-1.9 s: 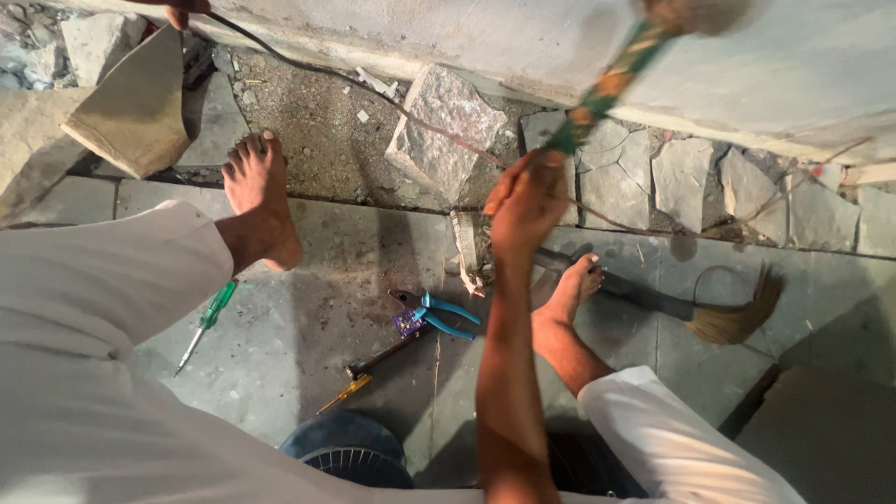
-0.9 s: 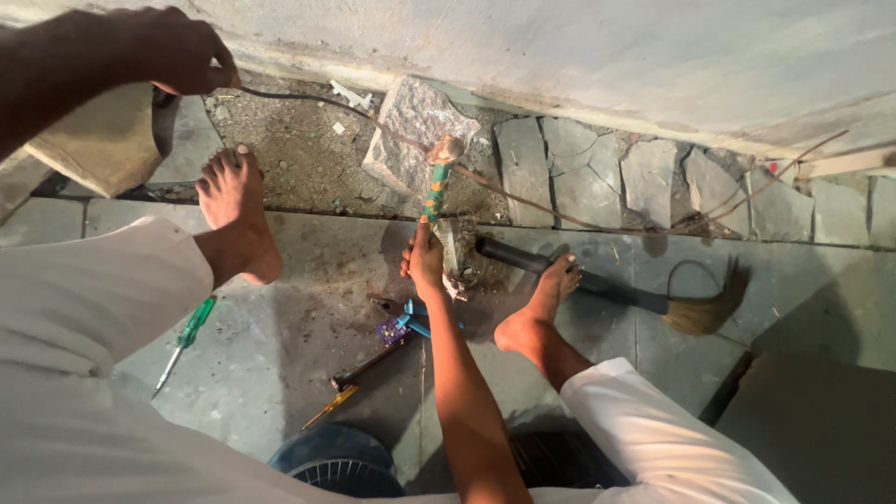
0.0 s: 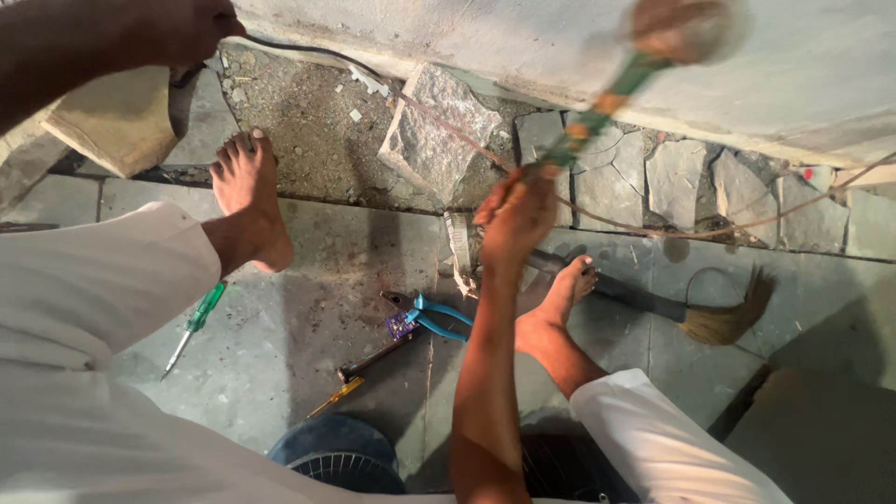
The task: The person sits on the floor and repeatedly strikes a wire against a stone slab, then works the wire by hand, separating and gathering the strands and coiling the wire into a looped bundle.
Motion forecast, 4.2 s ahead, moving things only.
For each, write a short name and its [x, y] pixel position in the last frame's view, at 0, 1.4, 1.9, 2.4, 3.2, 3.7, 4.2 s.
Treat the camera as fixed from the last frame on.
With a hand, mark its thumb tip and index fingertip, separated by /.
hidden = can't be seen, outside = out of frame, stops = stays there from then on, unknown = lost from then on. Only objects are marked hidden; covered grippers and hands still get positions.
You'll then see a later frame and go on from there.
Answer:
hammer with green and orange handle: [609, 101] [474, 152] [525, 122] [493, 161] [702, 147] [475, 167] [650, 129]
right hand: [552, 176]/[515, 183] [456, 189]/[443, 209] [500, 173]/[480, 196] [468, 191]/[453, 204] [577, 206]/[540, 184] [468, 198]/[451, 225] [567, 192]/[528, 187]

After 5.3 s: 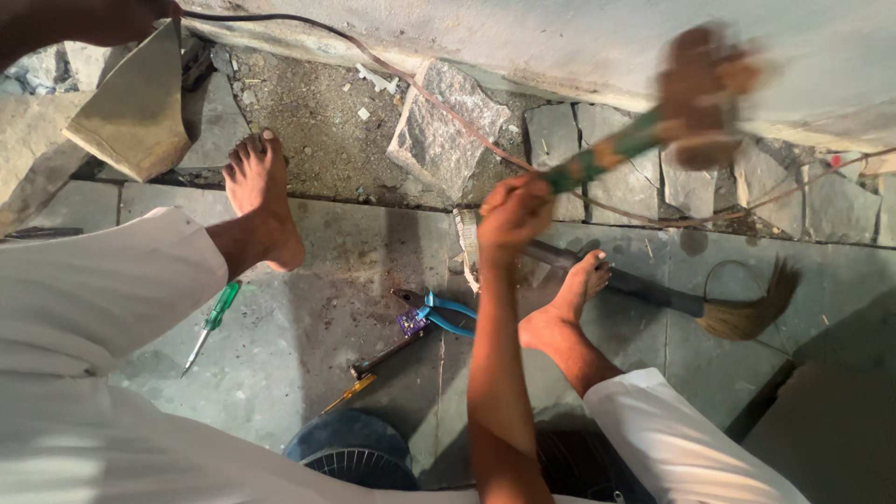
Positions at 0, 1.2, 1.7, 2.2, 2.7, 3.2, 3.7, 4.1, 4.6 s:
hammer with green and orange handle: [626, 144] [539, 156] [521, 133] [518, 165] [533, 129] [497, 153] [486, 112] [589, 130] [456, 137]
long brown wire: [476, 134] [470, 135] [470, 133] [470, 130] [465, 127] [461, 125] [456, 123] [456, 123] [430, 106]
left hand: [228, 40]/[230, 38] [301, 76]/[292, 69] [307, 75]/[294, 64] [323, 75]/[299, 73] [324, 82]/[306, 75] [326, 76]/[304, 71] [318, 83]/[306, 73] [315, 80]/[313, 74] [322, 78]/[313, 71]
right hand: [534, 183]/[512, 189] [501, 184]/[476, 199] [502, 176]/[481, 200] [481, 186]/[463, 196] [507, 177]/[482, 197] [463, 183]/[452, 199] [474, 169]/[455, 196] [504, 167]/[484, 176] [450, 177]/[444, 204]

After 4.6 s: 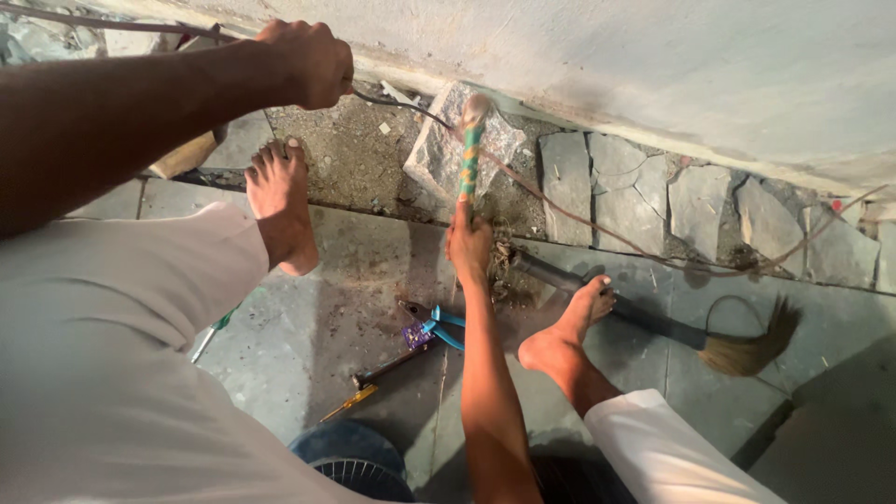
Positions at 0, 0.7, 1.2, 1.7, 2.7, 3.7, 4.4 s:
hammer with green and orange handle: [470, 157] [449, 171] [452, 174] [452, 173] [483, 185] [499, 192] [494, 172]
long brown wire: [448, 126] [432, 117] [482, 153] [484, 154] [467, 140] [473, 146] [535, 213]
left hand: [347, 93]/[338, 85] [358, 91]/[345, 82] [429, 136]/[425, 113] [402, 129]/[400, 103] [386, 126]/[371, 129] [330, 121]/[337, 122] [498, 217]/[509, 199]
right hand: [462, 195]/[454, 221] [442, 206]/[436, 219] [443, 205]/[432, 233] [446, 204]/[436, 233] [472, 216]/[450, 239] [497, 208]/[471, 233] [473, 192]/[464, 224]

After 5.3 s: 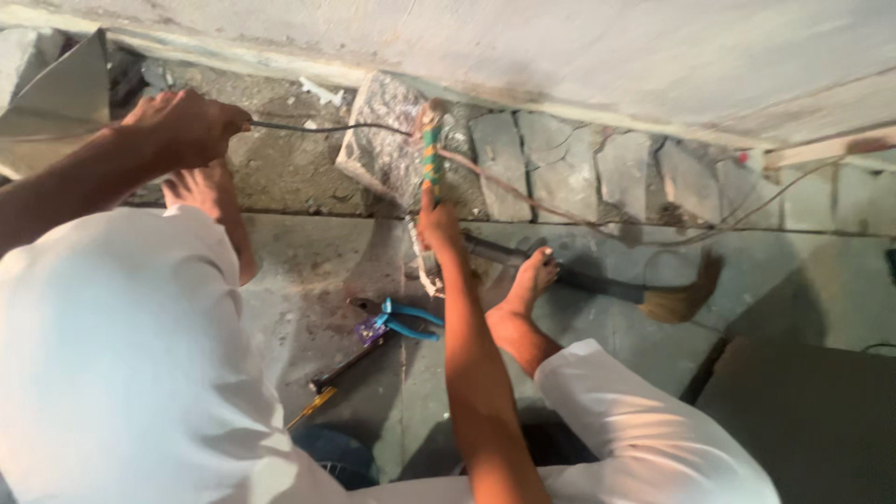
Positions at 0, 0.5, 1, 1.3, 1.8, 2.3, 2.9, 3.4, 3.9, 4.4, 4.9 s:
hammer with green and orange handle: [431, 157] [421, 178] [423, 174] [438, 153] [424, 171] stops
long brown wire: [406, 133] [405, 130] [530, 225] [521, 209] [453, 163] [442, 155] [450, 153] [450, 154] [450, 154] [457, 158] [446, 154]
left hand: [234, 131]/[250, 124] [334, 118]/[331, 104] [465, 186]/[476, 167] [456, 149]/[459, 136] [372, 123]/[371, 114] [240, 130]/[259, 127] [389, 177]/[392, 157] [300, 125]/[281, 121] [362, 155]/[357, 138] [397, 149]/[394, 130] [275, 129]/[260, 129]
right hand: [419, 165]/[414, 218] [406, 176]/[401, 204] [401, 171]/[391, 201] [409, 161]/[396, 200] [412, 168]/[393, 217] [409, 175]/[403, 209] [404, 177]/[397, 225] [408, 177]/[404, 220] stops

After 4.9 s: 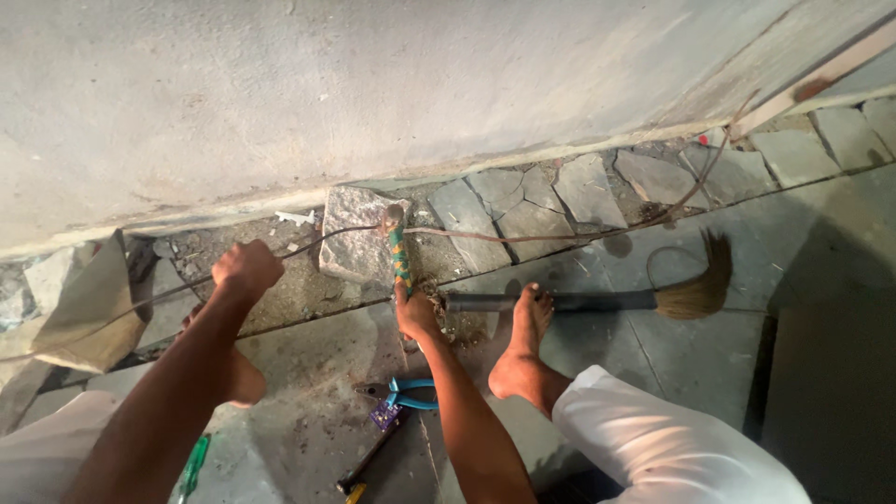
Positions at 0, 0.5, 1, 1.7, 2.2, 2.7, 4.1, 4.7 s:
hammer with green and orange handle: [398, 252] [393, 217] [395, 253] [397, 251] [393, 241] [393, 249] [450, 244] [624, 206]
long brown wire: [423, 231] [427, 231] [419, 232] [420, 230] [454, 235] [418, 230] [416, 229] [411, 226]
left hand: [270, 260]/[259, 264] [371, 250]/[369, 235] [338, 229]/[328, 224] [321, 236]/[306, 229] [398, 238]/[398, 226] [271, 240]/[261, 247] [324, 254]/[315, 255] [330, 251]/[317, 253]
right hand: [385, 262]/[392, 299] [375, 267]/[381, 293] [379, 254]/[384, 302] [381, 256]/[389, 295] [362, 268]/[381, 267] [380, 257]/[385, 303] [447, 264]/[439, 295] [532, 245]/[494, 238]

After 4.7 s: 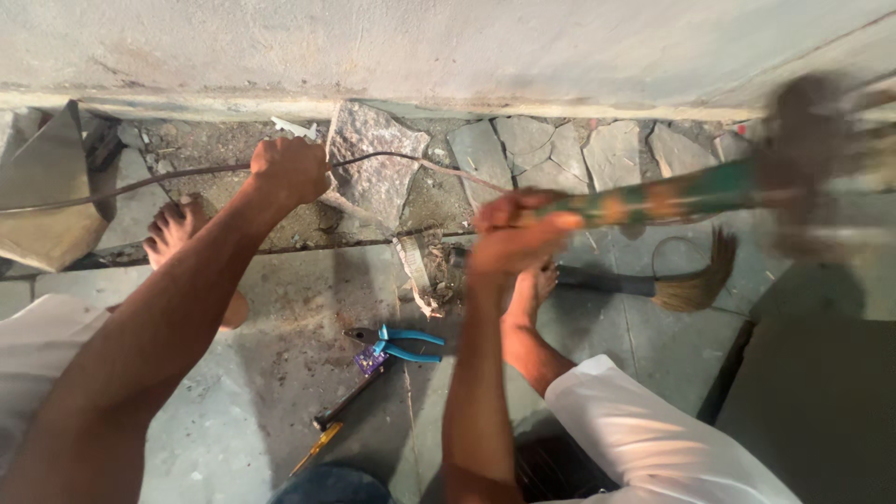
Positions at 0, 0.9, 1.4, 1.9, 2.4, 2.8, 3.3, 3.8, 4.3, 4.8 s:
hammer with green and orange handle: [679, 196] [667, 169] [506, 122] [427, 189] [686, 110] [428, 208] [676, 160] [463, 185] [640, 183] [442, 188]
left hand: [327, 173]/[312, 171] [329, 175]/[312, 173] [321, 180]/[307, 175] [323, 177]/[309, 177] [319, 176]/[304, 172] [311, 177]/[300, 173] [310, 184]/[299, 184] [310, 180]/[300, 179] [312, 182]/[299, 187] [305, 184]/[297, 183]
right hand: [566, 217]/[521, 199] [574, 199]/[527, 183] [496, 155]/[465, 182] [427, 189]/[407, 221] [610, 163]/[557, 170] [412, 203]/[393, 238] [605, 197]/[546, 185] [468, 187]/[438, 214] [573, 215]/[518, 192] [434, 197]/[410, 226]

